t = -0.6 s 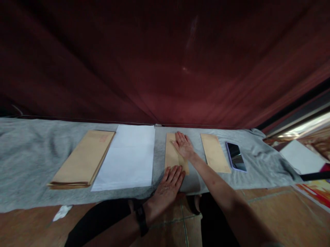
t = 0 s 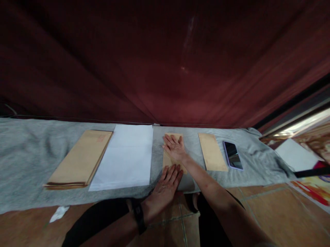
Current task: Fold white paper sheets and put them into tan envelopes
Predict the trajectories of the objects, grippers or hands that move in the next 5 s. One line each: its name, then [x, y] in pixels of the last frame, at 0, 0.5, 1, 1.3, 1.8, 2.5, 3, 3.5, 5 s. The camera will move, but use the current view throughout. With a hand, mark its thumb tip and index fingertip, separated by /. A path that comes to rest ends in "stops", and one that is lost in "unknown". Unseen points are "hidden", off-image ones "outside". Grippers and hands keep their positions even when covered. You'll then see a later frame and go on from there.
tan envelope: [174, 152] [174, 152] [174, 152] [174, 152] [174, 152] [175, 152] [176, 148] [175, 143] [175, 145]
left hand: [177, 186]/[183, 172] [184, 193]/[186, 184] [181, 183]/[177, 164] [182, 191]/[176, 168] [179, 192]/[172, 170] [172, 176]/[171, 172] [174, 169]/[178, 164] [175, 165]/[179, 163] [178, 159]/[178, 149]
right hand: [164, 147]/[164, 138] [167, 161]/[163, 153] [174, 175]/[169, 163] [176, 180]/[173, 166] [185, 185]/[184, 168] [189, 169]/[186, 166] [186, 162]/[186, 160] unknown

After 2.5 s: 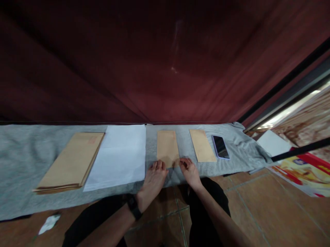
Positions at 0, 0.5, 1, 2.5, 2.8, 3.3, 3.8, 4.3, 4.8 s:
tan envelope: [168, 148] [168, 144] stops
left hand: [166, 170]/[165, 167] [168, 164]/[171, 159] [168, 160]/[172, 158] [171, 154]/[171, 146] [174, 139]/[174, 133] [175, 140]/[176, 134] [175, 154]/[178, 146] stops
right hand: [181, 162]/[179, 161] [178, 156]/[179, 155] unknown

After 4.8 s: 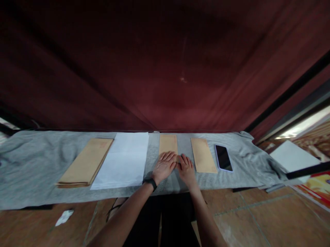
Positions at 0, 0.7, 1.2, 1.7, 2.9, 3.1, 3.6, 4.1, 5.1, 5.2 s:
tan envelope: [168, 150] [168, 150] [168, 150] [168, 150] [168, 150] [168, 150] [168, 150] [168, 150] [174, 144] [174, 145]
left hand: [175, 163]/[177, 156] [174, 163]/[177, 156] [173, 166]/[177, 159] [170, 180]/[172, 170] [171, 180]/[173, 169] [170, 180]/[173, 171] [170, 177]/[173, 166] [169, 181]/[163, 167] [166, 176]/[162, 162] [165, 171]/[162, 160]
right hand: [179, 164]/[179, 157] [179, 165]/[179, 157] [179, 166]/[179, 158] [171, 169]/[168, 161] [171, 160]/[172, 151] [172, 170]/[172, 159] [174, 178]/[172, 167] [179, 171]/[178, 164] [179, 165]/[181, 167] [179, 166]/[181, 167]

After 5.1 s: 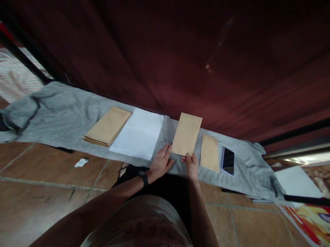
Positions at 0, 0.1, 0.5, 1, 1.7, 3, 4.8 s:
tan envelope: [187, 134] [186, 135] [181, 136] [211, 147] [211, 151] stops
white paper sheet: [140, 133] [140, 133] [140, 133] [140, 133] [140, 133] [140, 133] [173, 149]
left hand: [173, 160]/[172, 147] [173, 155]/[172, 145] [176, 151]/[175, 153] [174, 152]/[172, 150] [174, 153]/[172, 152] [154, 158]/[153, 147] [178, 174]/[179, 175]
right hand: [187, 154]/[188, 157] [187, 155]/[187, 157] [187, 153]/[186, 156] [217, 163]/[215, 164] [220, 165]/[219, 168] [195, 162]/[194, 160] [190, 156]/[187, 155]

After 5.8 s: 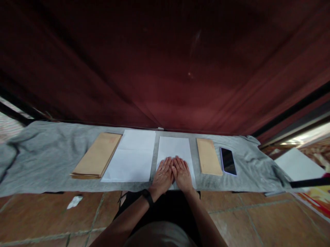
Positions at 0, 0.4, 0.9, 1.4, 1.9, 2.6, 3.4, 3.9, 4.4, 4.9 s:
left hand: [172, 173]/[175, 161] [172, 171]/[168, 159] [171, 188]/[173, 174] [161, 186]/[171, 182] [159, 183]/[165, 177] [163, 171]/[163, 168] [160, 162]/[159, 166] [159, 161]/[159, 160] [161, 166]/[160, 154] [162, 172]/[161, 165]
right hand: [173, 168]/[172, 160] [180, 169]/[182, 159] [183, 175]/[187, 164] [186, 190]/[186, 175] [194, 183]/[190, 181] [201, 172]/[199, 174] [194, 156]/[197, 147] [181, 175]/[180, 165] [183, 172]/[182, 162] [181, 172]/[180, 162]

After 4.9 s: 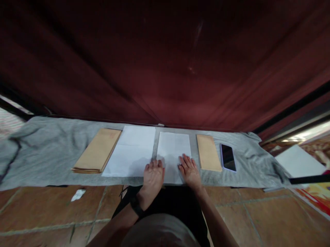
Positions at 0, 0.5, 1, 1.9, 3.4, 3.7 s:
left hand: [162, 168]/[161, 160] [179, 171]/[177, 159] [174, 177]/[173, 164] [174, 181]/[177, 167] [170, 166]/[172, 156] [173, 149]/[174, 141]
right hand: [181, 167]/[180, 158] [181, 167]/[181, 158] [185, 170]/[183, 161] [184, 184]/[183, 171] [172, 147]/[172, 140] [174, 144]/[174, 138]

